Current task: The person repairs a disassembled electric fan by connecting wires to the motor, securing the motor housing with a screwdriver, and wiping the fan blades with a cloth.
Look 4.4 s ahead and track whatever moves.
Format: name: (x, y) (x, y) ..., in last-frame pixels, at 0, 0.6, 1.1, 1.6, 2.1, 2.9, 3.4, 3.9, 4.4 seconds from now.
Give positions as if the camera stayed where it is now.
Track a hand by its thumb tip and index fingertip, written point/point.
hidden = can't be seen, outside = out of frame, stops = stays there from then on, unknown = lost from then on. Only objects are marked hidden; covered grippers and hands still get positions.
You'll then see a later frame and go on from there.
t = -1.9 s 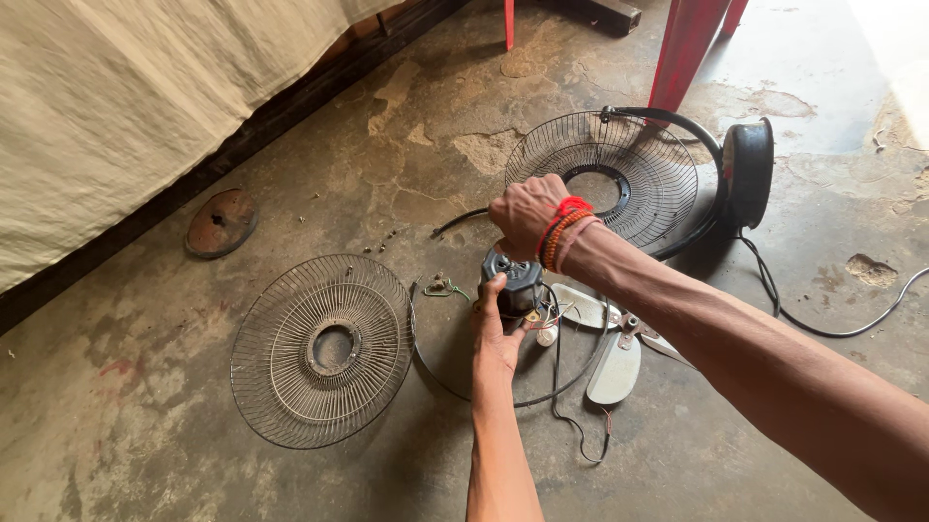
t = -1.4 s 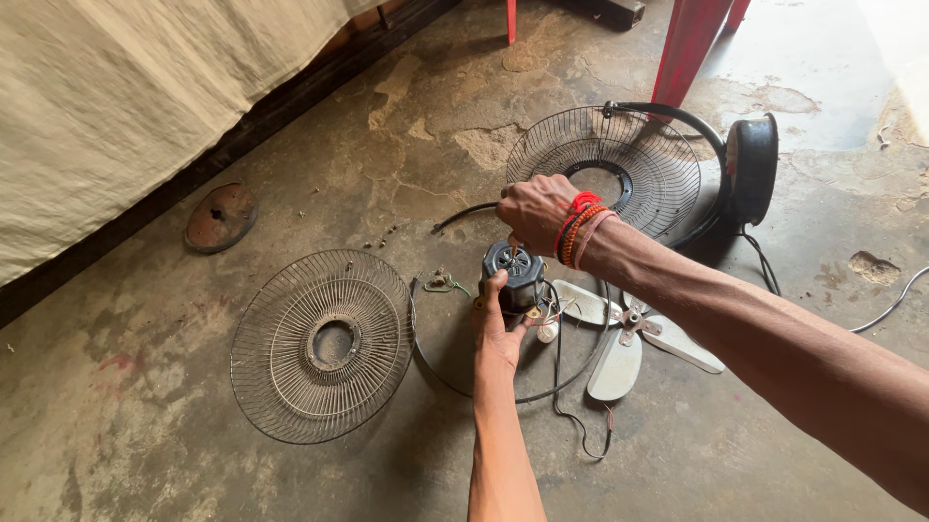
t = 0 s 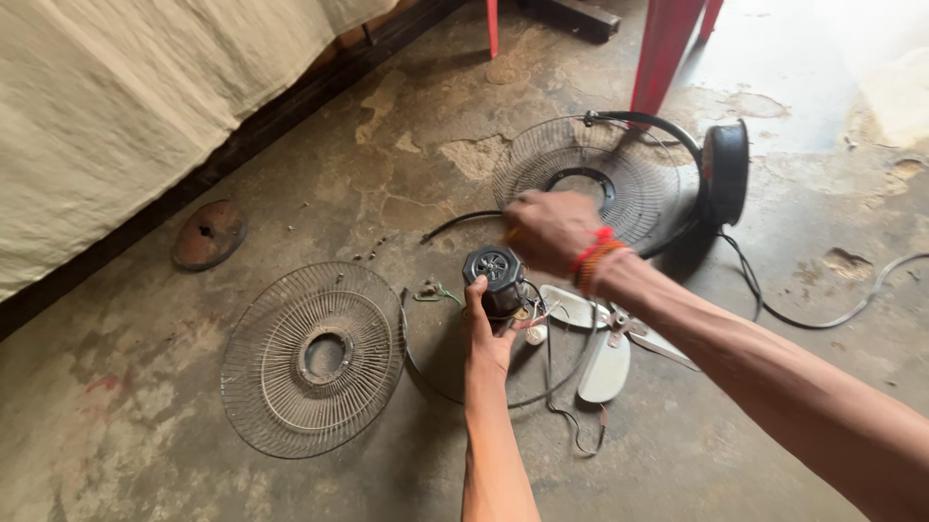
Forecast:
black fan motor: (496, 284) (500, 283) (496, 281) (473, 280) (497, 289) (485, 303) stops
yellow-handled screwdriver: (512, 235) (708, 258) (699, 301) stops
left hand: (477, 282)/(485, 279) (490, 281)/(486, 279) (501, 276)/(476, 292) (496, 278)/(434, 292) (480, 271)/(466, 269) (635, 332)/(625, 318) (856, 323)/(831, 299) outside (863, 325)/(839, 305)
right hand: (511, 237)/(516, 225) (697, 280)/(716, 265) (569, 287)/(576, 281) (533, 293)/(533, 284) (557, 277)/(561, 266) (634, 311)/(650, 304) (889, 306)/(924, 304) outside outside

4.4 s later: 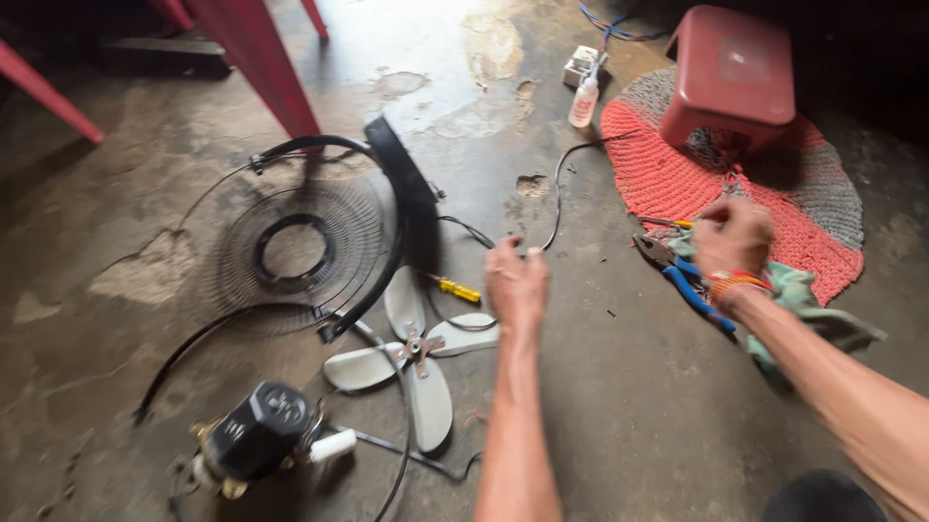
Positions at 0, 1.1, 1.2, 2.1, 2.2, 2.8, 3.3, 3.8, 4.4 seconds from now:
white four-blade fan propeller: (414, 352) (368, 364) (360, 371) (169, 397) (191, 386) (247, 364) (275, 377) (298, 383) (299, 358)
green cloth: (791, 309) (287, 351) (312, 324) (42, 399) (2, 405) outside (90, 304) (171, 317) (165, 310)
left hand: (533, 251)/(514, 241) (365, 319)/(360, 318) (358, 326)/(356, 325) (156, 381)/(202, 326) (185, 382)/(214, 340) (264, 359)/(283, 353) (279, 378)/(292, 359) (312, 389)/(290, 345) (302, 353)/(288, 325)
right hand: (712, 227)/(715, 228) (381, 284)/(373, 270) (412, 215)/(407, 215) (237, 373)/(171, 342) (237, 323)/(171, 296) (191, 307)/(172, 270) (229, 187)/(257, 171) (268, 254)/(282, 215) (254, 260)/(275, 245)

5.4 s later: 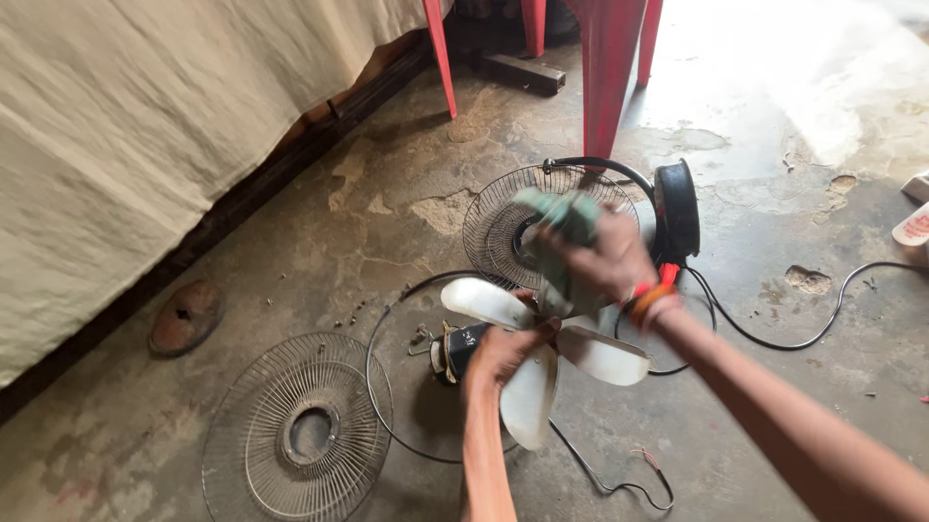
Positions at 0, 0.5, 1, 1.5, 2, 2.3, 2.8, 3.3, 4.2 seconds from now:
white four-blade fan propeller: (549, 328) (544, 342) (563, 316) (572, 325) (528, 240) (518, 226) (473, 263) (442, 261) (488, 257)
green cloth: (562, 229) (509, 259) (571, 178) (530, 177) (592, 249) (582, 226) (560, 290) (499, 297) (507, 245)
left hand: (551, 324)/(543, 300) (552, 339)/(544, 309) (577, 331)/(566, 295) (591, 333)/(580, 303) (528, 258)/(505, 238) (501, 253)/(480, 184) (463, 256)/(485, 244) (451, 266)/(471, 245) (517, 266)/(514, 243)
right hand: (547, 239)/(547, 222) (509, 274)/(524, 230) (554, 161)/(564, 163) (527, 183)/(541, 168) (563, 200)/(569, 229) (559, 228)/(559, 220) (541, 258)/(533, 267) (509, 314)/(497, 279) (517, 251)/(498, 210)

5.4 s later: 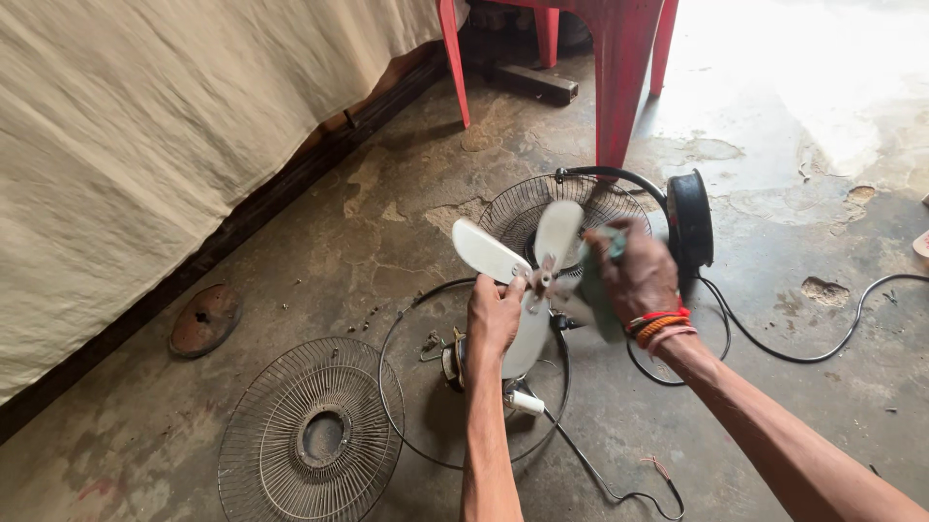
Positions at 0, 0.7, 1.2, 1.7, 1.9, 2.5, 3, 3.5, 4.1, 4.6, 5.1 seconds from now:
white four-blade fan propeller: (541, 280) (601, 320) (586, 324) (571, 287) (563, 277) (585, 320) (582, 318) (587, 315) (496, 307) (453, 290) (452, 283)
green cloth: (602, 268) (583, 246) (591, 207) (597, 192) (574, 225) (580, 219) (601, 204) (578, 216) (550, 291) (501, 346) (504, 338)
left hand: (524, 278)/(511, 281) (572, 317)/(567, 302) (570, 318)/(573, 306) (553, 291)/(543, 269) (558, 273)/(544, 251) (567, 294)/(582, 287) (585, 308)/(585, 274) (583, 306)/(587, 285) (456, 285)/(510, 270) (416, 287)/(453, 256) (434, 278)/(470, 265)
right hand: (589, 241)/(608, 227) (585, 215)/(597, 188) (585, 135)/(614, 140) (580, 181)/(606, 174) (565, 239)/(582, 183) (576, 194)/(587, 176) (607, 194)/(608, 170) (581, 223)/(577, 181) (554, 290)/(554, 266) (501, 342)/(506, 306) (507, 318)/(505, 283)

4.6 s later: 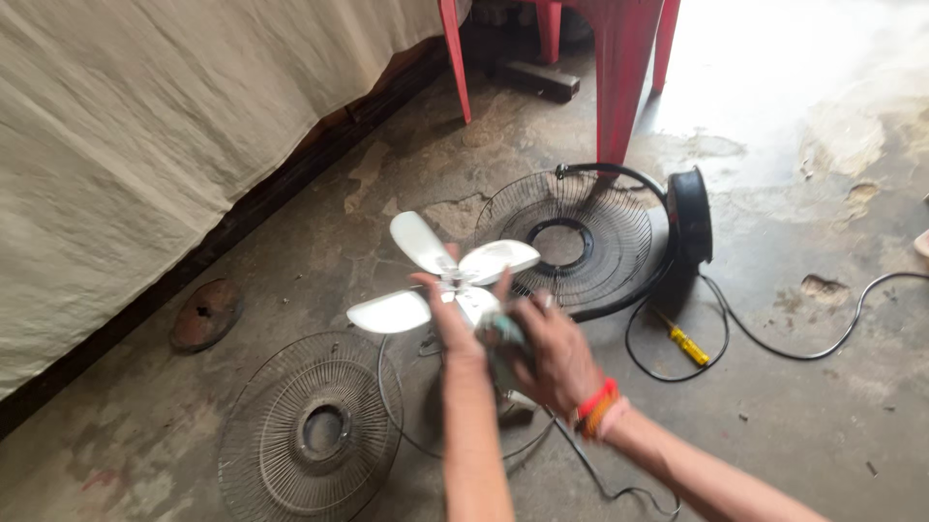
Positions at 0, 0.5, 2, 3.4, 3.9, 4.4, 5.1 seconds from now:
white four-blade fan propeller: (453, 284) (451, 278) (494, 272) (488, 258) (468, 267) (451, 258) (489, 278)
green cloth: (501, 339) (506, 335) (523, 267) (507, 293) (491, 283) (511, 297) (509, 273)
left hand: (416, 281)/(453, 250) (434, 272)/(470, 260) (495, 271)/(512, 255) (470, 261)/(510, 256) (465, 278)/(485, 256) (454, 265)/(469, 255) (490, 269)/(506, 256)
right hand: (502, 335)/(506, 300) (507, 311)/(505, 277) (539, 266)/(521, 224) (525, 312)/(505, 274) (493, 286)/(495, 269) (538, 285)/(524, 247) (525, 283)/(507, 249)

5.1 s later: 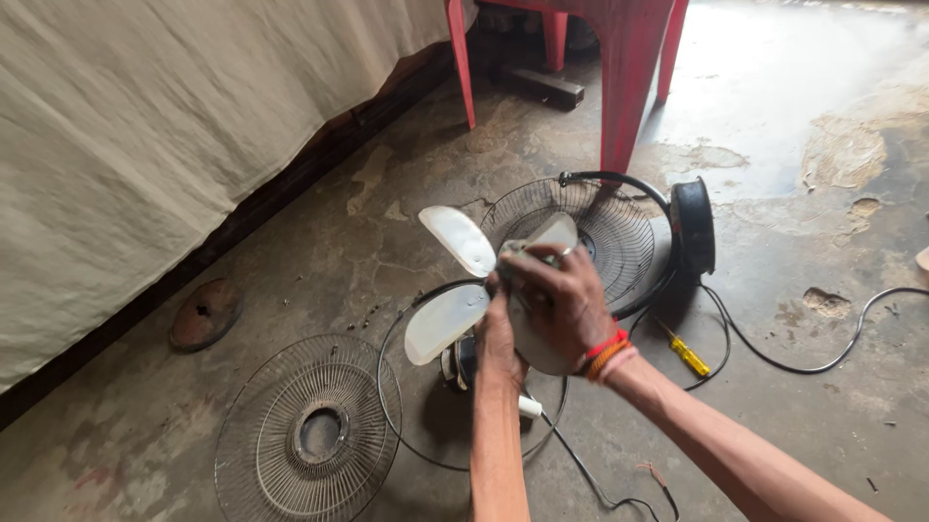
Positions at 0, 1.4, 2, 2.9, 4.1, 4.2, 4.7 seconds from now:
yellow-handled screwdriver: (687, 354) (675, 340) (639, 377) hidden (624, 365) (639, 347) (626, 365)
white four-blade fan propeller: (495, 281) (561, 359) (584, 391) stops
green cloth: (520, 276) (645, 361) (645, 361) (642, 351) (697, 355) stops
left hand: (496, 273)/(512, 260) (565, 348)/(570, 336) (589, 384)/(582, 373) (586, 382)/(581, 373) (588, 374)/(579, 378) stops
right hand: (531, 287)/(514, 253) (681, 341)/(702, 331) (627, 380)/(628, 361) (646, 363)/(655, 356) (619, 353)/(626, 350) (623, 350)/(631, 349) (622, 347)/(629, 346)

